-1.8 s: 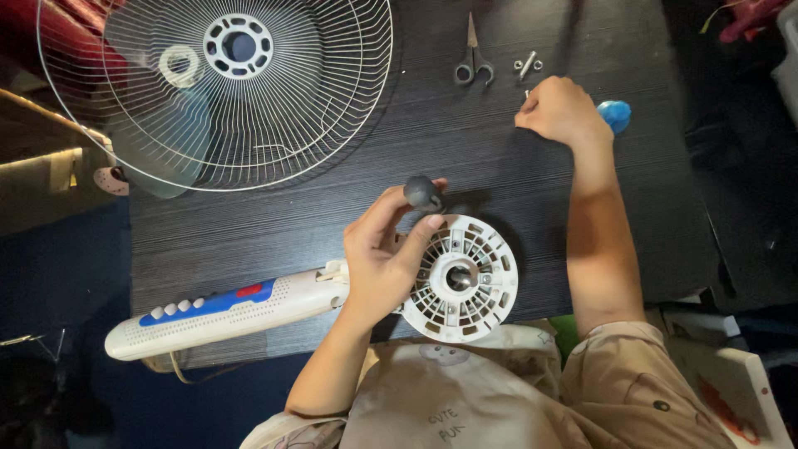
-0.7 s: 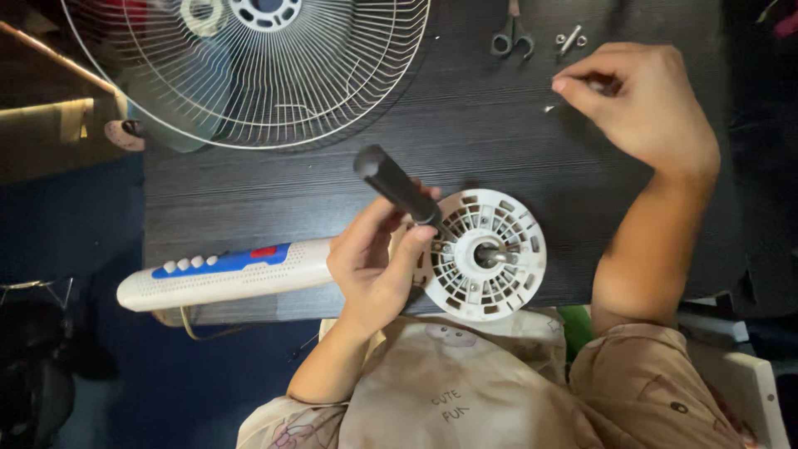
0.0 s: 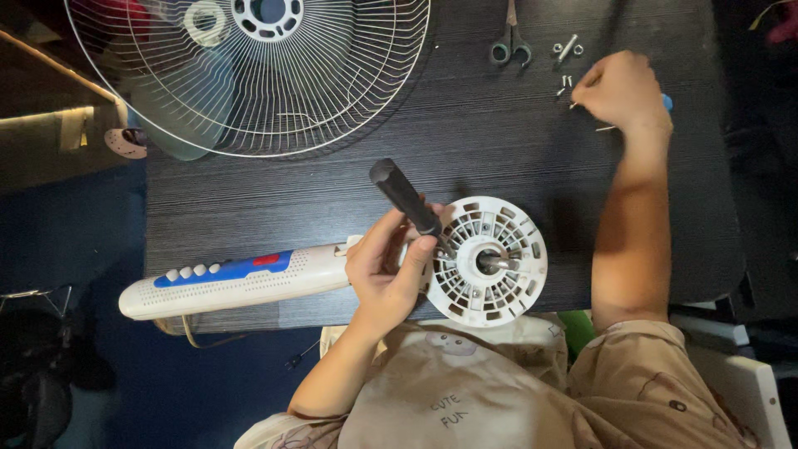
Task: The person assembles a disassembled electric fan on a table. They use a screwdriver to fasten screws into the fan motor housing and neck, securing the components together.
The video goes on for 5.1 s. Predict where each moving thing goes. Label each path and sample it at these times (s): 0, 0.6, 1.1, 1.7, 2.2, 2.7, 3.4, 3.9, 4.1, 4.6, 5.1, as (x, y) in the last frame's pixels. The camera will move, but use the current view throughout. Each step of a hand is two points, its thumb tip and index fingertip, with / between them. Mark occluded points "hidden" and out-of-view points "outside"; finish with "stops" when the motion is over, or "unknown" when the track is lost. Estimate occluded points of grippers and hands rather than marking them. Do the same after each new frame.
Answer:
black-handled screwdriver: (408, 201) (409, 200) (402, 202) (440, 220) (530, 311) (568, 267) (571, 252) (568, 253) (571, 261) (543, 267) (541, 259)
left hand: (431, 238)/(416, 197) (432, 239)/(417, 199) (426, 241)/(414, 199) (442, 245)/(437, 218) (508, 311)/(509, 278) (549, 288)/(555, 252) (547, 281)/(562, 234) (536, 276)/(553, 238) (543, 284)/(557, 245) (545, 289)/(558, 250) (538, 284)/(543, 251)
right hand: (578, 92)/(583, 86) (589, 92)/(589, 84) (619, 65)/(625, 40) (526, 222)/(514, 188) (569, 353)/(536, 273) (620, 294)/(600, 258) (627, 264)/(624, 222) (623, 270)/(628, 224) (616, 289)/(628, 231) (626, 297)/(599, 283) (619, 277)/(586, 264)

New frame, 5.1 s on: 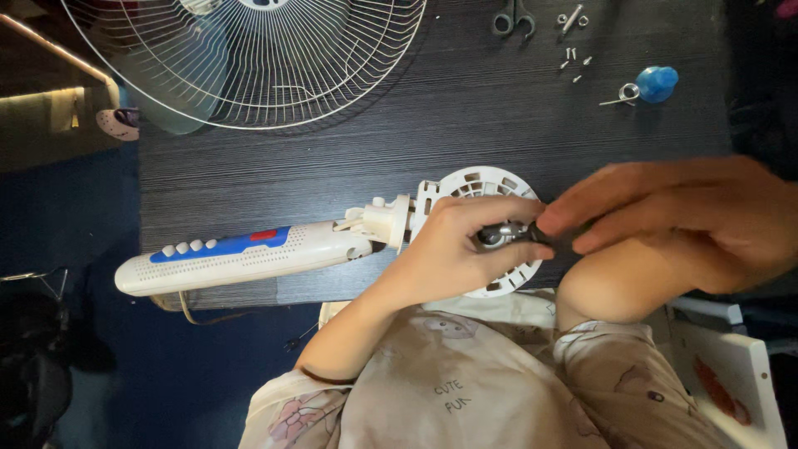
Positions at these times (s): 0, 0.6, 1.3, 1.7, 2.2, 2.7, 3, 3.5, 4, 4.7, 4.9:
black-handled screwdriver: (541, 232) (557, 216) (561, 239) (560, 237) (546, 238) (559, 233) (563, 236) (565, 242) (555, 231) (561, 221) (564, 220)
left hand: (538, 258)/(543, 224) (541, 253)/(550, 206) (528, 251)/(555, 209) (530, 253)/(554, 213) (525, 252)/(549, 211) (524, 249)/(552, 218) (524, 247)/(549, 210) (525, 245)/(535, 222) (516, 237)/(527, 210) (519, 231)/(532, 199) (519, 236)/(532, 204)
right hand: (622, 248)/(589, 235) (608, 225)/(593, 206) (621, 297)/(597, 255) (612, 283)/(592, 252) (619, 262)/(595, 251) (632, 272)/(603, 235) (630, 272)/(608, 238) (615, 277)/(600, 258) (653, 228)/(643, 189) (542, 245)/(537, 232) (547, 242)/(542, 237)

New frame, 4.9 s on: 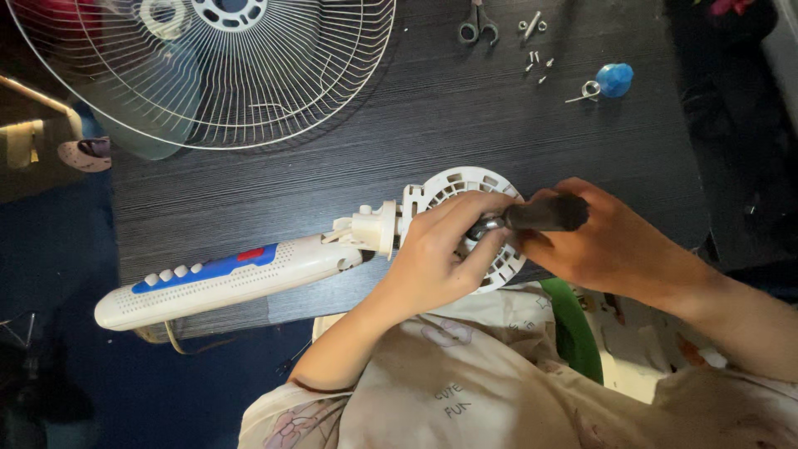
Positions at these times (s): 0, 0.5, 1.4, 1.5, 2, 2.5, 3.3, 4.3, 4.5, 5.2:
black-handled screwdriver: (541, 215) (539, 223) (541, 229) (542, 230) (541, 230) (541, 232) (539, 245) (515, 257) stops
small silver screw: hidden hidden hidden (535, 129) (530, 125) (534, 117) (557, 76) stops
left hand: (501, 234)/(510, 202) (501, 238)/(509, 205) (504, 238)/(518, 204) (504, 239)/(517, 206) (506, 237)/(518, 205) (504, 238)/(519, 206) (511, 245)/(521, 214) (478, 268)/(486, 245) (480, 264)/(485, 242) (482, 266)/(478, 252)
right hand: (528, 239)/(523, 235) (518, 250)/(515, 228) (532, 137)/(537, 131) (534, 134)/(535, 131) (536, 124)/(535, 122) (534, 127)/(538, 121) (577, 67)/(582, 52) (514, 273)/(529, 231) (518, 276)/(535, 238) (522, 274)/(524, 241)

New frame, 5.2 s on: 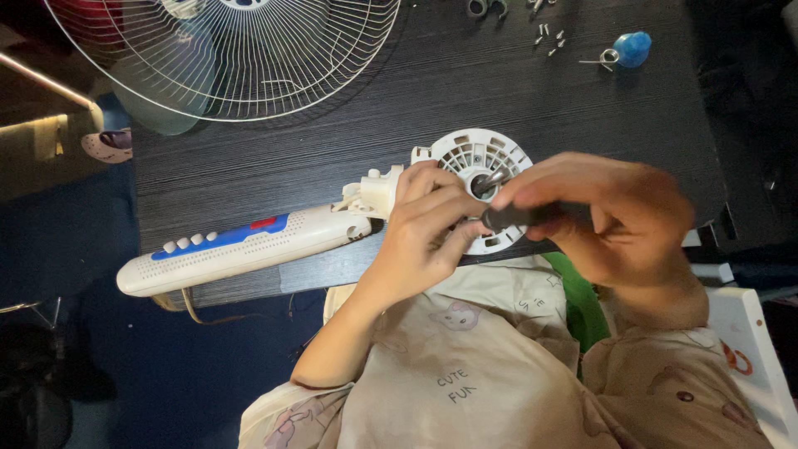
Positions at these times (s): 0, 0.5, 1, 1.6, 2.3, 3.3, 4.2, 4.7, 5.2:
black-handled screwdriver: (514, 217) (516, 213) (522, 235) (521, 157) (515, 157) (505, 159) (501, 159) (507, 147) (511, 160)
white fan body with motor housing and control column: (342, 221) (343, 221) (343, 224) (331, 204) (333, 198) (332, 203) stops
left hand: (485, 232)/(481, 217) (488, 233)/(480, 221) (488, 233)/(492, 215) (475, 183)/(475, 170) (484, 184)/(474, 165) (492, 212)/(455, 173) (490, 220)/(453, 179) (487, 228)/(454, 186) (488, 233)/(453, 193)
right hand: (525, 230)/(527, 195) (519, 221)/(513, 183) (490, 238)/(560, 223) (486, 156)/(565, 123) (511, 159)/(545, 115) (531, 170)/(533, 137) (506, 176)/(520, 129) (540, 147)/(537, 111) (544, 178)/(534, 138)

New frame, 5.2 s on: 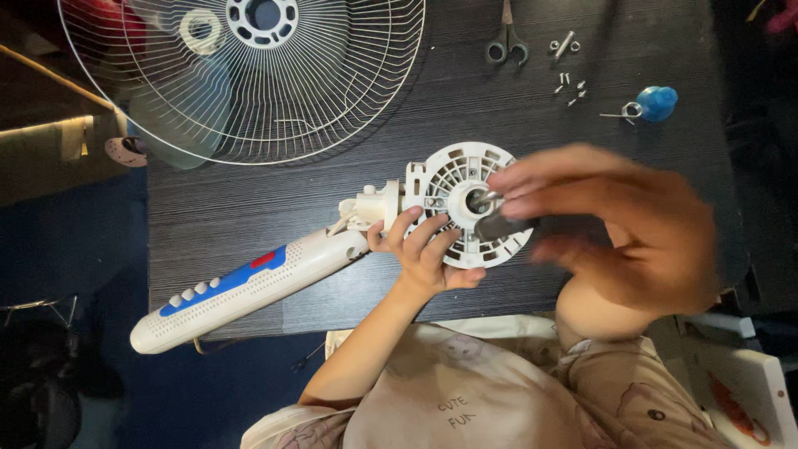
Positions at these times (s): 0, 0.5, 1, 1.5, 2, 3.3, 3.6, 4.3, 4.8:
black-handled screwdriver: (504, 223) (509, 215) (510, 211) (508, 211) (510, 213) (523, 215) (539, 217) (564, 247) (584, 271)
left hand: (487, 275)/(454, 232) (489, 273)/(457, 231) (488, 275)/(456, 231) (490, 274)/(458, 231) (489, 274)/(457, 231) (487, 273)/(456, 231) (487, 275)/(456, 231) (491, 266)/(455, 227) (486, 259)/(450, 228)
right hand: (535, 243)/(526, 206) (517, 241)/(525, 194) (545, 214)/(549, 190) (544, 220)/(545, 198) (550, 212)/(559, 201) (544, 228)/(562, 171) (557, 226)/(579, 168) (479, 250)/(484, 234) (478, 257)/(479, 230)

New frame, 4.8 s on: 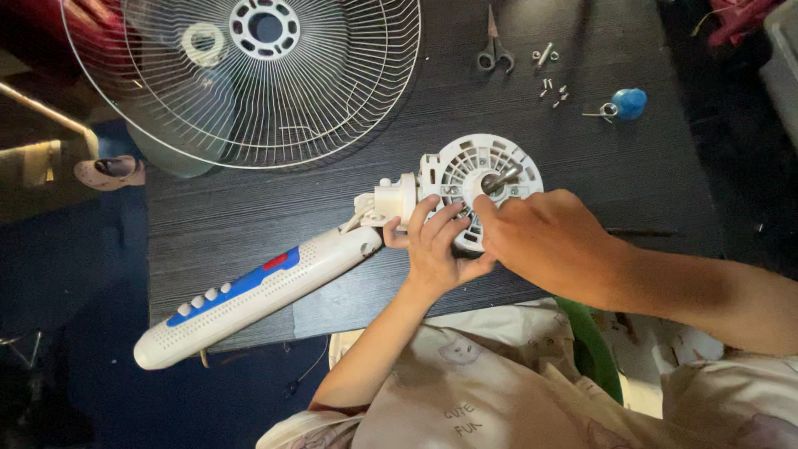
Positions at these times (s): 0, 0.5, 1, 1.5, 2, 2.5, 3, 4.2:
small silver screw: hidden hidden hidden (554, 194) (556, 107) (550, 111) (544, 115) (545, 98)
right hand: (497, 242)/(496, 216) (489, 243)/(487, 214) (500, 244)/(498, 221) (566, 217)/(576, 187) (563, 108)/(573, 100) (547, 117)/(554, 114) (549, 113)/(553, 108) (550, 104)/(551, 98)

